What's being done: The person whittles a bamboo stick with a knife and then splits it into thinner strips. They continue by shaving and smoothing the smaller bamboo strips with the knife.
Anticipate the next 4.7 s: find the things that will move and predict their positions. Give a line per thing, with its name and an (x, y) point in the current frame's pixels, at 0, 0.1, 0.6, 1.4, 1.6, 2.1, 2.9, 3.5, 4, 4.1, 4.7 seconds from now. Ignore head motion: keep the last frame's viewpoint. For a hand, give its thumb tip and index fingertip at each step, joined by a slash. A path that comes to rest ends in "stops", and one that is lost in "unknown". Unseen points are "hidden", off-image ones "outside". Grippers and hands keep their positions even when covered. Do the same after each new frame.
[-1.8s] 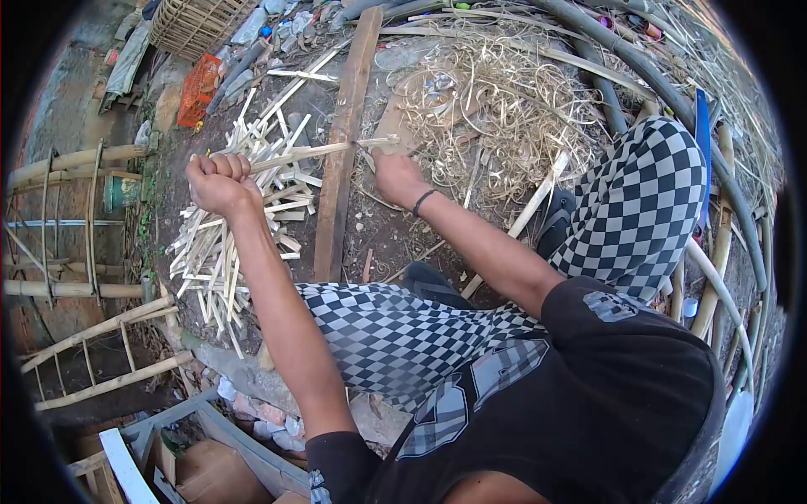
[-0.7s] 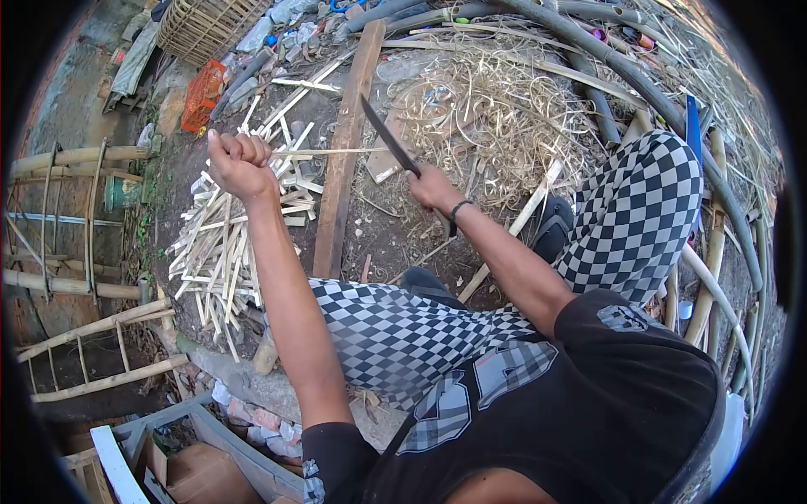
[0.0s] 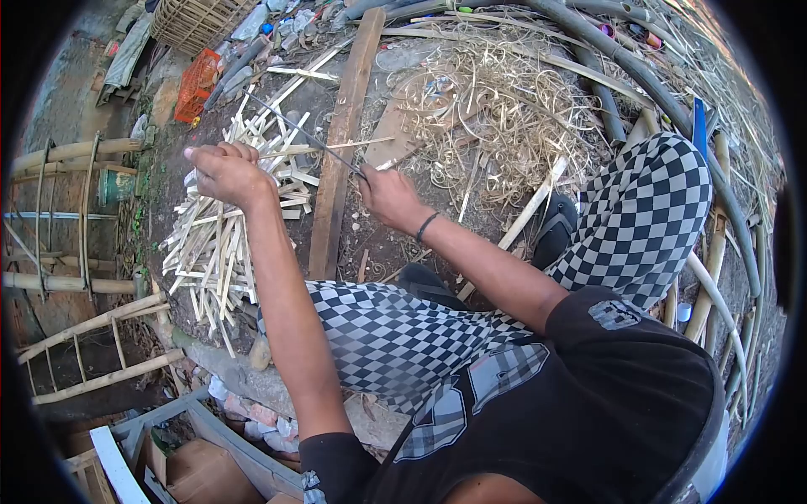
long dark-bladed knife: (340, 160) (377, 156) (382, 156) (383, 166) (369, 172) (385, 174) (356, 156) (382, 161) (359, 151) (391, 149) (404, 151)
right hand: (364, 178)/(370, 180) (386, 176)/(392, 179) (396, 170)/(396, 170) (394, 188)/(397, 185) (387, 189)/(393, 188) (404, 192)/(411, 189) (378, 170)/(382, 167) (393, 176)/(398, 175) (374, 166)/(376, 168) (391, 169)/(396, 171) (417, 172)/(421, 170)

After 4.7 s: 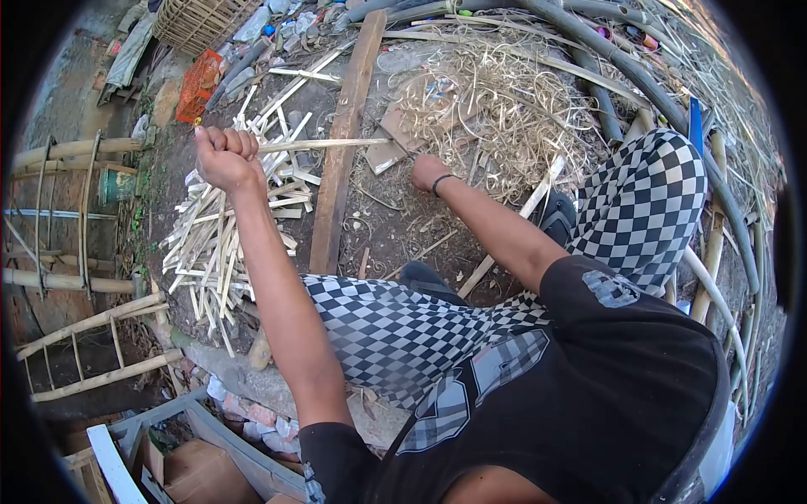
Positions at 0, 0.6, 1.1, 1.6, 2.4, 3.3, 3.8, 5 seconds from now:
long dark-bladed knife: (405, 150) (361, 157) (393, 161) (401, 151) (416, 157) (341, 152) (368, 148) (374, 145)
left hand: (195, 124)/(218, 147) (184, 144)/(224, 148) (186, 156)/(225, 155) (206, 104)/(236, 138) (188, 128)/(224, 140) (182, 150)/(217, 149) (181, 149)/(216, 149) (206, 128)/(232, 144)
right hand: (417, 170)/(421, 168) (375, 176)/(383, 176) (400, 177)/(406, 179) (402, 167)/(411, 171) (420, 173)/(428, 179) (361, 168)/(367, 168) (383, 163)/(389, 167) (384, 161)/(392, 168)

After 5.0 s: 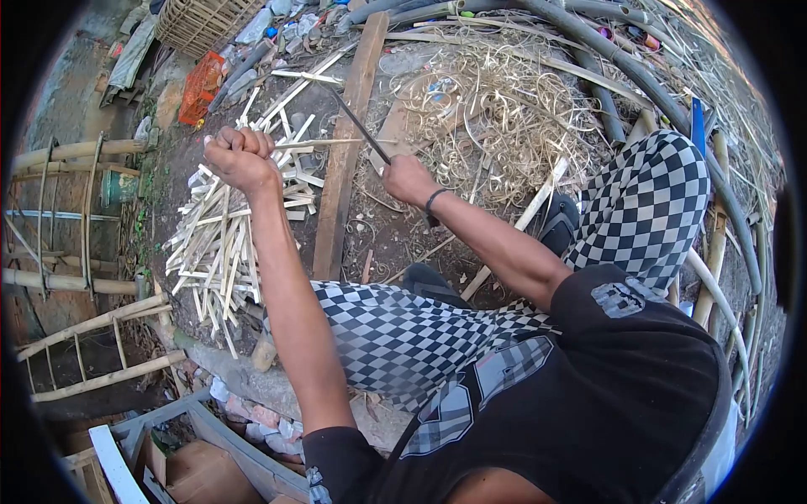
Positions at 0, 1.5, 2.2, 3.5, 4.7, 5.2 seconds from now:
long dark-bladed knife: (377, 147) (414, 163) (366, 149) (378, 152) (418, 167) (421, 160)
left hand: (208, 131)/(235, 148) (202, 153)/(221, 166) (205, 156)/(223, 167) (197, 150)/(221, 166) (191, 154)/(213, 168) (186, 152)/(224, 160)
right hand: (387, 164)/(395, 171) (416, 179)/(424, 182) (377, 164)/(384, 167) (384, 166)/(393, 170) (425, 181)/(428, 176) (429, 172)/(433, 170)

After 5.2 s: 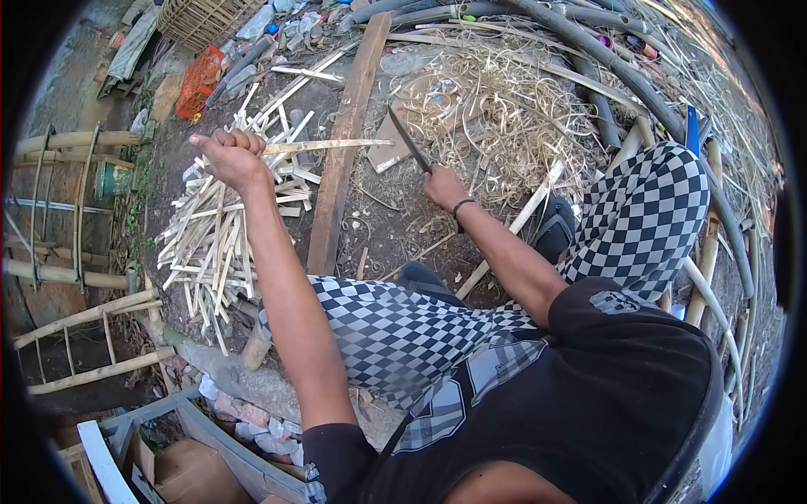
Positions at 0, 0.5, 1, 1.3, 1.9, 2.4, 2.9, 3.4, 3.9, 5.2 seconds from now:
long dark-bladed knife: (420, 159) (414, 167) (416, 165) (394, 146) (409, 167) (322, 149) (353, 149) (395, 168) (405, 168) (389, 168)
thin flat bamboo strip: (300, 146) (299, 134) (297, 135) (300, 134) (291, 137) (296, 147) (293, 146) (293, 156) (287, 156) (281, 165)
left hand: (189, 136)/(227, 148) (195, 107)/(236, 114) (200, 107)/(240, 116) (203, 103)/(243, 114) (203, 105)/(240, 127) (212, 105)/(229, 142) (205, 113)/(225, 143) (199, 134)/(223, 157) (179, 154)/(215, 163) (187, 187)/(224, 180)
right hand: (427, 171)/(431, 169) (422, 179)/(429, 177) (426, 176)/(433, 175) (408, 166)/(411, 162) (424, 183)/(430, 183) (346, 168)/(350, 161) (368, 165)/(374, 168) (400, 186)/(406, 188) (413, 179)/(420, 181) (391, 182)/(396, 184)

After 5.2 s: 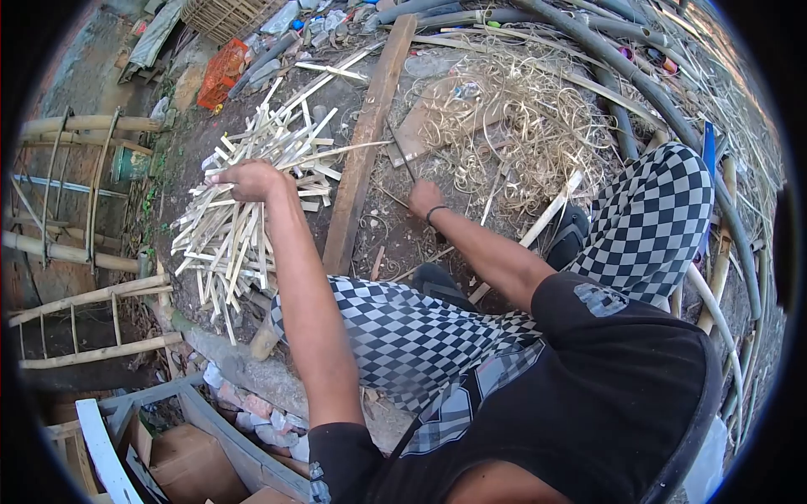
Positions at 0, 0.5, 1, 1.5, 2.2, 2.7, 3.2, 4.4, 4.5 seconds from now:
long dark-bladed knife: (409, 169) (420, 162) (423, 148) (413, 162) (356, 155) (401, 160) (433, 161) (440, 167) (440, 167)
thin flat bamboo strip: (303, 159) (295, 145) (304, 143) (303, 148) (311, 149) (310, 146) (281, 141) (444, 8) outside
left hand: (208, 174)/(245, 170) (199, 148)/(228, 147) (211, 126)/(239, 131) (207, 139)/(241, 149) (209, 141)/(240, 155) (208, 139)/(239, 152) (164, 167)/(186, 167) outside outside
right hand: (410, 182)/(415, 185) (427, 175)/(432, 180) (427, 166)/(432, 165) (412, 178)/(415, 178) (373, 168)/(374, 165) (410, 178)/(413, 174) (414, 139)/(422, 102) outside outside

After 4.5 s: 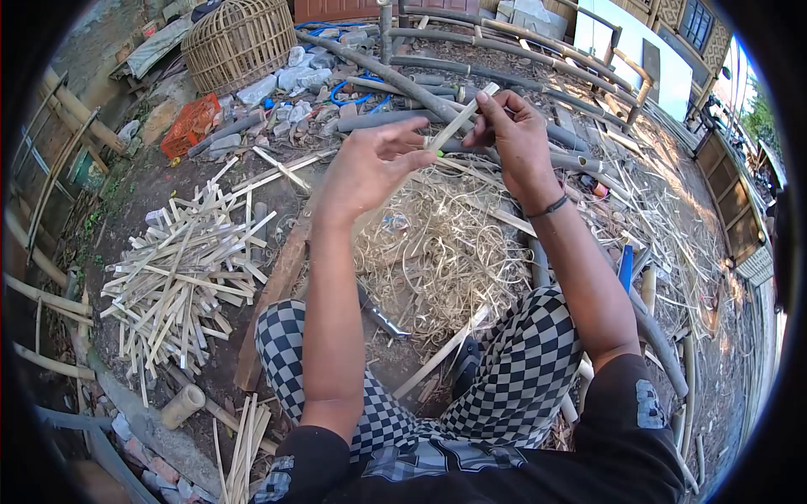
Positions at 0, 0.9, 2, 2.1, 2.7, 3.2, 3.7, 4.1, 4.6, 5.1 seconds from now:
thin flat bamboo strip: (432, 147) (321, 140) hidden hidden hidden hidden hidden hidden hidden hidden
left hand: (432, 152)/(419, 122) (322, 138)/(323, 138) (359, 481)/(354, 474) (368, 468)/(362, 463) (337, 408)/(331, 406) (343, 422)/(337, 417) (353, 444)/(347, 437) (361, 450)/(354, 442) (368, 465)/(360, 457) (358, 454)/(350, 448)
right hand: (482, 92)/(484, 110) (344, 148)/(346, 136) (306, 256)/(310, 252) (307, 259)/(312, 256) (347, 238)/(352, 237) (355, 262)/(361, 259) (313, 276)/(321, 264) (278, 312)/(264, 294) (344, 298)/(351, 284) (348, 329)/(348, 313)

